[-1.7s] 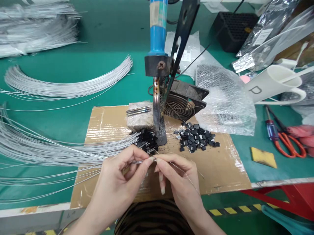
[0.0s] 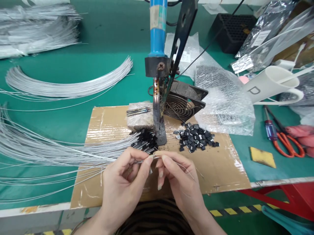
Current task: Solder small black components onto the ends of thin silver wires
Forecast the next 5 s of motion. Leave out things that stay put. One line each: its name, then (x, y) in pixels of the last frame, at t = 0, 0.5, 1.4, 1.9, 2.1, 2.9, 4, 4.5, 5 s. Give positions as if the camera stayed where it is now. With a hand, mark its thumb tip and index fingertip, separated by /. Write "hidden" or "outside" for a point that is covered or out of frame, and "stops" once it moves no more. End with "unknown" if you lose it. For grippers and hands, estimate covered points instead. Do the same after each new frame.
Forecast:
small bunch of thin silver wires: (81, 152) (82, 153) (83, 154) (84, 155) (84, 154) (86, 154) (89, 152) (89, 151) (90, 144)
strand of solder wire: (185, 169) (185, 170) (186, 168) (189, 170) (209, 169) (203, 169) (190, 173) (183, 166) (183, 163)
small black component: hidden hidden hidden (181, 148) (181, 149) (176, 153) (159, 155) (159, 149) (156, 140)
left hand: (149, 158)/(149, 164) (150, 160)/(149, 165) (152, 162)/(151, 164) (150, 159)/(150, 158) (148, 158)/(149, 158) (148, 158)/(149, 161) (153, 157)/(155, 164) (152, 150)/(153, 155) (150, 142)/(151, 145)
right hand: (163, 157)/(157, 156) (159, 160)/(154, 159) (162, 160)/(158, 162) (168, 157)/(161, 155) (185, 149)/(186, 149) (178, 150)/(173, 151) (161, 153)/(156, 149) (175, 152)/(166, 138) (169, 148)/(171, 157)

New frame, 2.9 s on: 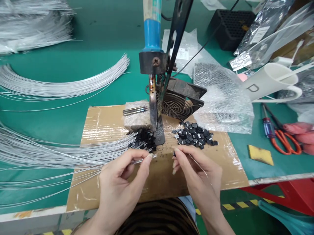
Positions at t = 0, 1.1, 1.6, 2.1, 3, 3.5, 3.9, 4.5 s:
small bunch of thin silver wires: (79, 157) (82, 155) (83, 154) (83, 146) (84, 141) (83, 141) stops
strand of solder wire: (202, 170) (189, 174) (182, 167) (181, 163) (181, 159) (182, 159) (182, 160) (180, 162)
small black component: (174, 153) (157, 156) (157, 150) (154, 140) (154, 135) stops
left hand: (146, 159)/(146, 161) (151, 158)/(153, 165) (150, 151)/(151, 156) (148, 142)/(149, 146) (148, 138)/(149, 140) stops
right hand: (176, 150)/(172, 151) (159, 154)/(153, 149) (173, 152)/(164, 138) (167, 148)/(169, 157) (165, 146)/(170, 155) (164, 147)/(169, 155) stops

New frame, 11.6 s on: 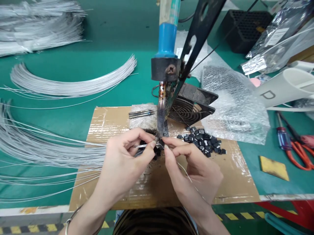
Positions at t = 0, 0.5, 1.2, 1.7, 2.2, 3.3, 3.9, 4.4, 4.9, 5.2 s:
strand of solder wire: (187, 174) (188, 173) (187, 174) (188, 174) (187, 175) (258, 191) (249, 181) (245, 177) stops
small bunch of thin silver wires: hidden hidden hidden hidden hidden hidden (74, 96) (50, 99) (48, 104) (34, 115)
left hand: (154, 145)/(155, 148) (156, 143)/(156, 146) (155, 141)/(156, 144) (156, 142)/(156, 145) (154, 145)/(154, 148) (119, 145)/(122, 143) (118, 85)/(114, 77) (95, 85)/(93, 88) (95, 89)/(93, 91) (80, 98)/(77, 101)
right hand: (167, 151)/(167, 159) (168, 149)/(167, 158) (167, 150)/(167, 158) (166, 150)/(167, 157) (166, 154)/(168, 161) (254, 156)/(219, 152) (236, 149)/(214, 150) (232, 151)/(213, 151) (228, 150)/(212, 150) (229, 150)/(214, 151)

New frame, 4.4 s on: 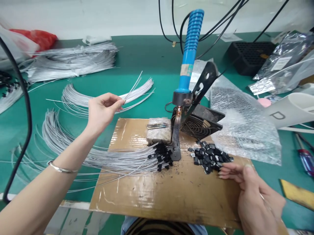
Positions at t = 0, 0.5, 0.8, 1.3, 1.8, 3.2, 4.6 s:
strand of solder wire: (263, 198) (261, 199) (263, 200) (200, 197) (199, 194) (198, 192) (201, 189)
small bunch of thin silver wires: (96, 111) (93, 114) (87, 122) (106, 152) (107, 155) (115, 152) (116, 153)
left hand: (125, 102)/(122, 104) (124, 104)/(122, 106) (116, 111)/(112, 113) (128, 163)/(124, 172) (123, 164)/(119, 174) (166, 172)/(164, 179) (168, 174)/(165, 182)
right hand: (245, 168)/(226, 167) (240, 166)/(225, 166) (242, 167)/(227, 167) (172, 183)/(170, 190) (172, 178)/(175, 190) (173, 174)/(169, 167) (177, 173)/(172, 176)

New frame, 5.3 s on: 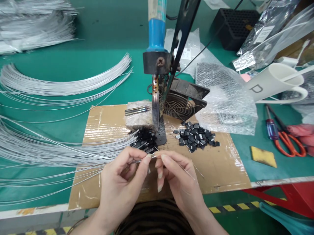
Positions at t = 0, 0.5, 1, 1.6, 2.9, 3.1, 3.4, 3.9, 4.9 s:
strand of solder wire: (185, 171) (184, 172) (185, 171) (187, 169) (204, 174) (201, 173) (201, 167) (196, 169) (195, 180)
small bunch of thin silver wires: (78, 149) (80, 150) (80, 150) (80, 150) (81, 153) (82, 152) (82, 152) (84, 151) (86, 147)
small black component: hidden hidden hidden (181, 142) (181, 142) (180, 142) (178, 145) (165, 154) (162, 155)
left hand: (147, 158)/(147, 162) (150, 159)/(150, 163) (149, 161)/(150, 165) (150, 161)/(150, 165) (148, 158)/(149, 158) (149, 157)/(150, 158) (149, 157)/(150, 158) (151, 158)/(153, 160) (154, 158)/(156, 163)
right hand: (162, 157)/(155, 158) (158, 159)/(154, 160) (159, 159)/(156, 163) (161, 159)/(158, 164) (183, 144)/(186, 147) (182, 143)/(183, 144) (180, 147)/(179, 146) (166, 155)/(165, 152) (178, 154)/(163, 147)

